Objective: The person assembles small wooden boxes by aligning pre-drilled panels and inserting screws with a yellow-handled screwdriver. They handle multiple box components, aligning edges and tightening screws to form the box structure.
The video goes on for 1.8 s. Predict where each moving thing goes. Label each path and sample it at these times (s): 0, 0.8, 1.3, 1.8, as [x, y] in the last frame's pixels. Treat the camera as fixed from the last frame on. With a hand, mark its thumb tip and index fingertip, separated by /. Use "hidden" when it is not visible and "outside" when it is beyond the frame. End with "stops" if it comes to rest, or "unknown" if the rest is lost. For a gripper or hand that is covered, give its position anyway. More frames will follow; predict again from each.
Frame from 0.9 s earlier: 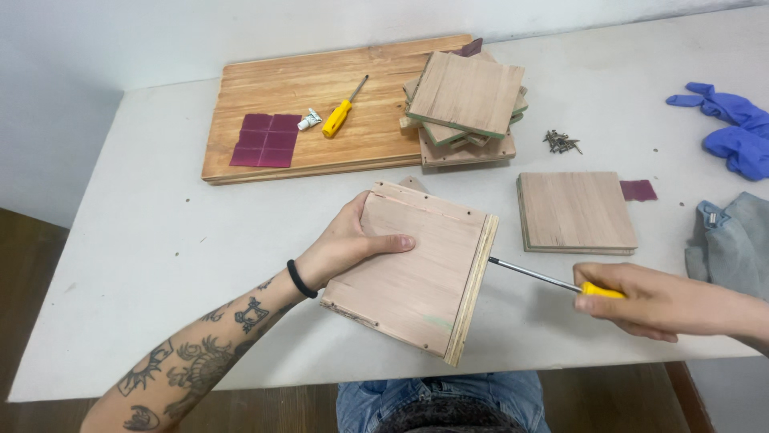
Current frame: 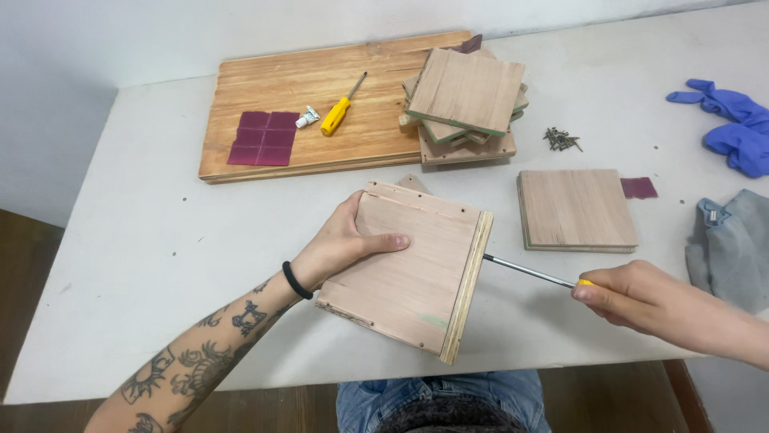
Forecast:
joined plywood panel assembly: [406, 271] [394, 265] [444, 220] [447, 196]
long yellow-handled screwdriver: [562, 283] [606, 268] [571, 225] [556, 208]
left hand: [404, 241]/[394, 201] [379, 222]/[382, 198] [358, 190]/[386, 188] [361, 200]/[387, 206]
right hand: [579, 285]/[620, 313] [613, 300]/[649, 294] [577, 240]/[552, 266] [542, 204]/[540, 215]

